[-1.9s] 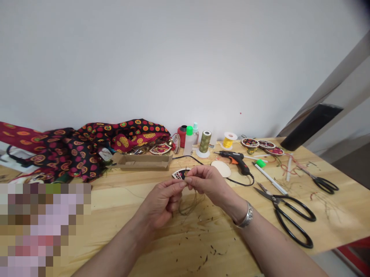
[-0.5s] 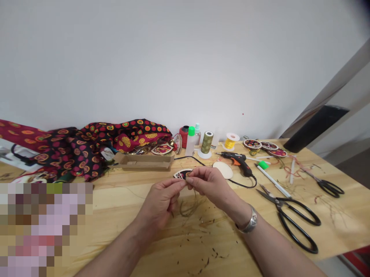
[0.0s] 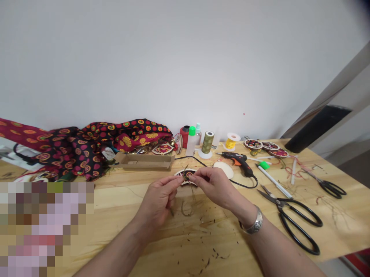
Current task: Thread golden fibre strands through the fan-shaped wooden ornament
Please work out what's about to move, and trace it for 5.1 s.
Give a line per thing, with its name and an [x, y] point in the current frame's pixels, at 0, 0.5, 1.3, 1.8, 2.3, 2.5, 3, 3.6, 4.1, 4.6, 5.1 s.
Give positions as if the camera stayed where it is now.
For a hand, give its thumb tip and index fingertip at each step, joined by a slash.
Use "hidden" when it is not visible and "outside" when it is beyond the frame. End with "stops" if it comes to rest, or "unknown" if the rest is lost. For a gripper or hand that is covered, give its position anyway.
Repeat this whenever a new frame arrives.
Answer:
bunch of golden fibre strands: [186, 195] [177, 191] [183, 197] [183, 199] [184, 199] [184, 199] [184, 199] [183, 199] [182, 194] [186, 193] [193, 188]
right hand: [191, 176]/[194, 186] [181, 204]/[182, 209] [187, 176]/[182, 180] [188, 177]/[188, 185] [190, 176]/[190, 182] [190, 176]/[190, 182] [189, 178]/[188, 185] [188, 180]/[189, 183] [193, 174]/[192, 180] [194, 173]/[192, 177] [192, 173]/[195, 178]

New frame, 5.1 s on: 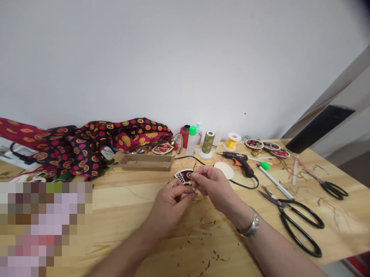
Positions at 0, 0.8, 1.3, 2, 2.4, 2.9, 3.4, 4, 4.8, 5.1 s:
bunch of golden fibre strands: [193, 189] [193, 194] [192, 194] [190, 194] [189, 194] [182, 193] [177, 191] [184, 193] [188, 190] [190, 189]
left hand: [195, 193]/[198, 198] [194, 190]/[197, 175] [190, 186]/[193, 186] [187, 185]/[189, 189] [187, 184]/[188, 188] [183, 180]/[183, 181] [180, 178]/[183, 183] [184, 182]/[184, 185] [190, 186]/[193, 190] [192, 186]/[194, 190]
right hand: [192, 174]/[195, 179] [189, 181]/[191, 185] [188, 180]/[191, 185] [188, 182]/[190, 185] [187, 181]/[189, 184] [191, 178]/[189, 186] [182, 206]/[184, 212] [197, 171]/[194, 176] [190, 178]/[193, 185] [191, 178]/[195, 185]

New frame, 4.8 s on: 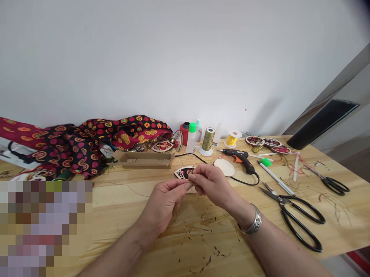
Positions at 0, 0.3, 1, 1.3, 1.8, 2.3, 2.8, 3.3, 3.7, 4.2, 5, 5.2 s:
bunch of golden fibre strands: [188, 187] [190, 186] [191, 185] [191, 185] [190, 187] [191, 188] [190, 189] [188, 188] [195, 187] [196, 188] [194, 192] [193, 193]
left hand: [190, 183]/[193, 187] [192, 184]/[194, 187] [189, 183]/[192, 191] [190, 182]/[193, 186] [191, 184]/[193, 186] [192, 184]/[195, 184] [191, 184]/[193, 190] [188, 181]/[190, 183] [196, 191]/[200, 194] [193, 193]/[201, 192] [192, 188]/[197, 178] [190, 186]/[195, 180]

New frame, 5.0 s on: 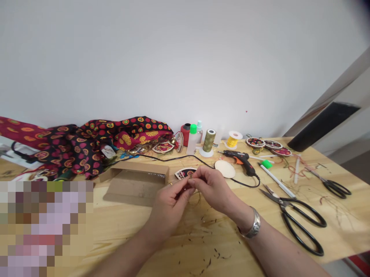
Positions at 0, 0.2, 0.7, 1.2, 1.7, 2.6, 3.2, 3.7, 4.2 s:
bunch of golden fibre strands: [194, 194] [194, 195] [193, 196] [191, 197] [189, 197] [200, 238] hidden hidden [189, 231]
shallow brown cardboard box: [136, 182] [136, 182] [136, 182] [136, 182] [136, 182] [136, 182] [128, 180] [134, 164] [138, 164]
left hand: [193, 189]/[198, 180] [191, 187]/[196, 182] [190, 188]/[193, 188] [192, 187]/[193, 187] [188, 184]/[190, 186] outside outside outside [200, 199]/[200, 206]
right hand: [191, 180]/[192, 184] [190, 180]/[193, 185] [191, 181]/[194, 186] [191, 182]/[196, 186] [191, 179]/[190, 184] [199, 173]/[194, 181] [166, 181]/[164, 183] [165, 176]/[160, 165] [196, 166]/[191, 173]

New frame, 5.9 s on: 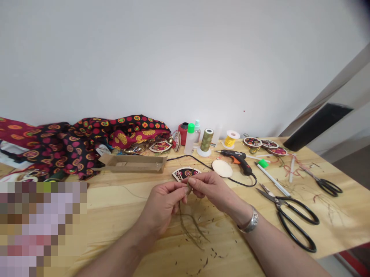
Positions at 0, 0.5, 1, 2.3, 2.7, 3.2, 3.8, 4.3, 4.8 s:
bunch of golden fibre strands: [184, 214] [184, 214] [185, 214] [187, 213] [188, 212] [189, 211] [196, 207] [199, 201] [203, 197]
left hand: [191, 187]/[190, 193] [190, 187]/[190, 194] [191, 189]/[189, 198] [192, 188]/[194, 193] [191, 187]/[192, 192] [191, 187]/[192, 189] [195, 193]/[198, 194] [187, 194]/[191, 188] [180, 189]/[181, 176]
right hand: [190, 179]/[183, 189] [189, 181]/[185, 185] [189, 182]/[191, 189] [190, 181]/[191, 188] [190, 183]/[191, 187] [192, 180]/[194, 186] [193, 180]/[194, 184] [199, 175]/[202, 180] [198, 176]/[202, 181]

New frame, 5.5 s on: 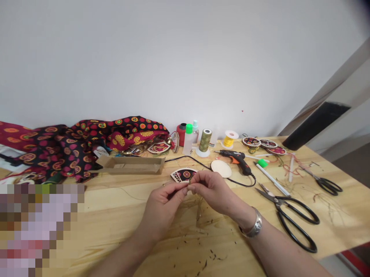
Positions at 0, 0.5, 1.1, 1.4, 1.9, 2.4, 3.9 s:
bunch of golden fibre strands: [199, 207] [198, 206] [196, 206] [196, 205] [178, 195] [176, 198] [184, 199]
left hand: [188, 189]/[191, 187] [189, 190]/[191, 190] [190, 193]/[191, 193] [186, 189]/[186, 191] [179, 181]/[180, 188] [180, 181]/[179, 185] [190, 188]/[192, 192]
right hand: [190, 186]/[191, 190] [188, 187]/[191, 190] [186, 190]/[192, 189] [187, 186]/[189, 188] [188, 196]/[190, 207] [180, 227]/[182, 230] [189, 183]/[188, 188]

